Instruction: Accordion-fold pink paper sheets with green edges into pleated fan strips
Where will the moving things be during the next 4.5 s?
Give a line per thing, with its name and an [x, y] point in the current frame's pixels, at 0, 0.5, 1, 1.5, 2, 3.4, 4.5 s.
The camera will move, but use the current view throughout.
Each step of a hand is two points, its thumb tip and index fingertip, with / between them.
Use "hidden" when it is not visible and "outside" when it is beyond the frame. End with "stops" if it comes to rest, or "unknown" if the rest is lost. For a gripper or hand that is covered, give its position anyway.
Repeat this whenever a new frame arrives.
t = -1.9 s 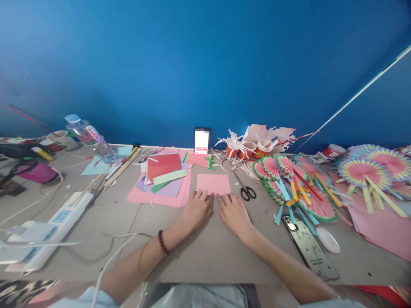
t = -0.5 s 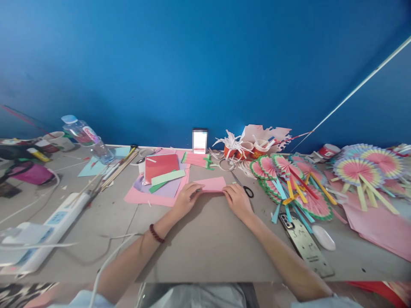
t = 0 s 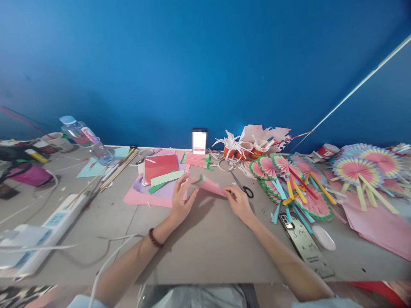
left hand: [195, 189]/[195, 181] [211, 205]/[212, 195] [206, 205]/[215, 200] [203, 197]/[209, 196] [199, 195]/[201, 195] [199, 192]/[199, 193] [195, 195]/[197, 198]
right hand: [225, 191]/[223, 193] [218, 196]/[219, 199] [217, 198]/[218, 201] [230, 193]/[224, 185] [226, 193]/[224, 195] [226, 190]/[224, 192] [228, 195]/[226, 197]

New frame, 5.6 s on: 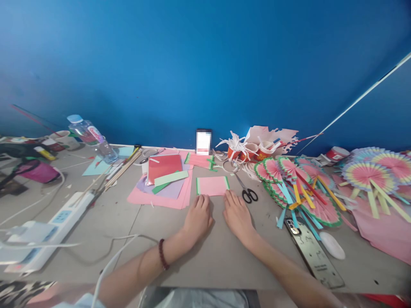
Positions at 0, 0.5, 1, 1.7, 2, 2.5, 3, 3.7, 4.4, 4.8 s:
pink paper sheet with green edges: [213, 186] [213, 185] [213, 186] [213, 186] [213, 186] [212, 186] [214, 189] [220, 183] [219, 201] [218, 203]
left hand: [208, 213]/[210, 201] [212, 214]/[214, 197] [209, 213]/[213, 196] [210, 210]/[212, 195] [206, 202]/[210, 195] [204, 196]/[206, 196] [203, 194]/[209, 194] [219, 211]/[218, 197] [206, 194]/[208, 190] [206, 194]/[207, 191]
right hand: [228, 207]/[222, 196] [223, 209]/[218, 195] [224, 208]/[219, 194] [224, 207]/[220, 195] [226, 201]/[222, 195] [225, 194]/[223, 194] [228, 193]/[225, 196] [218, 203]/[218, 200] [235, 190]/[236, 180] [232, 191]/[230, 189]

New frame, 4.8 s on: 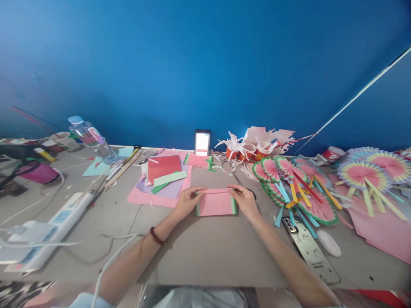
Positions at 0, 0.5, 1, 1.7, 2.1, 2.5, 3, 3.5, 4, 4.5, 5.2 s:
pink paper sheet with green edges: [216, 202] [215, 202] [214, 204] [214, 205] [213, 205] [214, 206] [214, 206] [214, 204] [213, 183] [212, 189] [212, 189]
right hand: [230, 190]/[228, 188] [229, 190]/[228, 189] [229, 192]/[227, 193] [228, 193]/[227, 194] [226, 194]/[225, 193] [228, 193]/[225, 192] [228, 196]/[225, 193] [228, 195]/[226, 194] [231, 194]/[226, 195] [226, 195]/[224, 197] [225, 195]/[223, 195]

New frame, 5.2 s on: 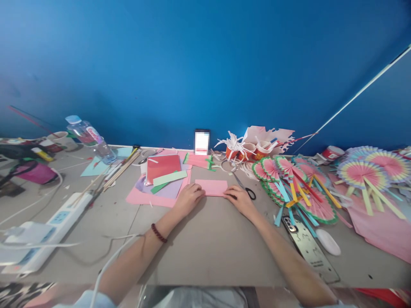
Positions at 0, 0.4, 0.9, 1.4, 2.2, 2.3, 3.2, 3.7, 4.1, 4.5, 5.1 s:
left hand: [204, 194]/[205, 194] [204, 194]/[204, 195] [202, 195]/[205, 196] [199, 195]/[203, 197] [206, 210]/[207, 197] [206, 210]/[207, 197] [206, 208]/[212, 196] [204, 194]/[207, 195] [203, 196]/[206, 196] [204, 192]/[205, 191] [202, 190]/[202, 193]
right hand: [225, 195]/[223, 195] [225, 194]/[222, 195] [227, 195]/[222, 196] [228, 194]/[224, 196] [228, 206]/[219, 196] [226, 207]/[218, 196] [226, 200]/[220, 199] [221, 195]/[219, 196] [222, 196]/[219, 197] [224, 194]/[221, 194] [226, 192]/[223, 194]

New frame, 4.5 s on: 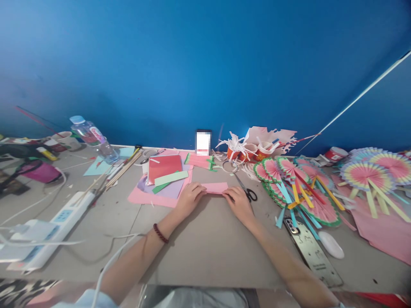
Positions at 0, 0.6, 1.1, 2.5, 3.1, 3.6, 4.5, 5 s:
left hand: [205, 192]/[206, 192] [203, 191]/[203, 193] [198, 192]/[200, 183] [209, 206]/[217, 203] [201, 194]/[203, 197] stops
right hand: [225, 194]/[222, 195] [227, 193]/[224, 194] [226, 193]/[225, 194] [232, 194]/[227, 186] [229, 195]/[226, 196] [230, 191]/[226, 192] [230, 195]/[224, 194] [231, 195]/[226, 197]

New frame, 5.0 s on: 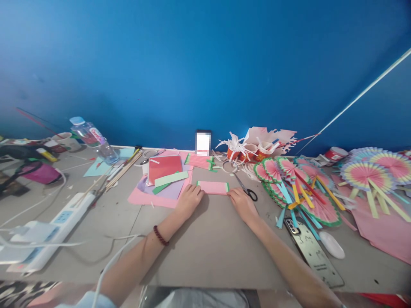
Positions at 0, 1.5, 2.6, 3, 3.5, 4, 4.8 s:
left hand: [198, 194]/[202, 195] [208, 209]/[209, 194] [206, 204]/[213, 192] [206, 195]/[210, 194] [205, 194]/[207, 195] [204, 195]/[206, 195] [200, 196]/[203, 199]
right hand: [232, 195]/[226, 197] [223, 205]/[221, 196] [222, 208]/[216, 194] [223, 201]/[220, 194] [225, 194]/[222, 194] [226, 195]/[223, 194] [230, 197]/[227, 198]

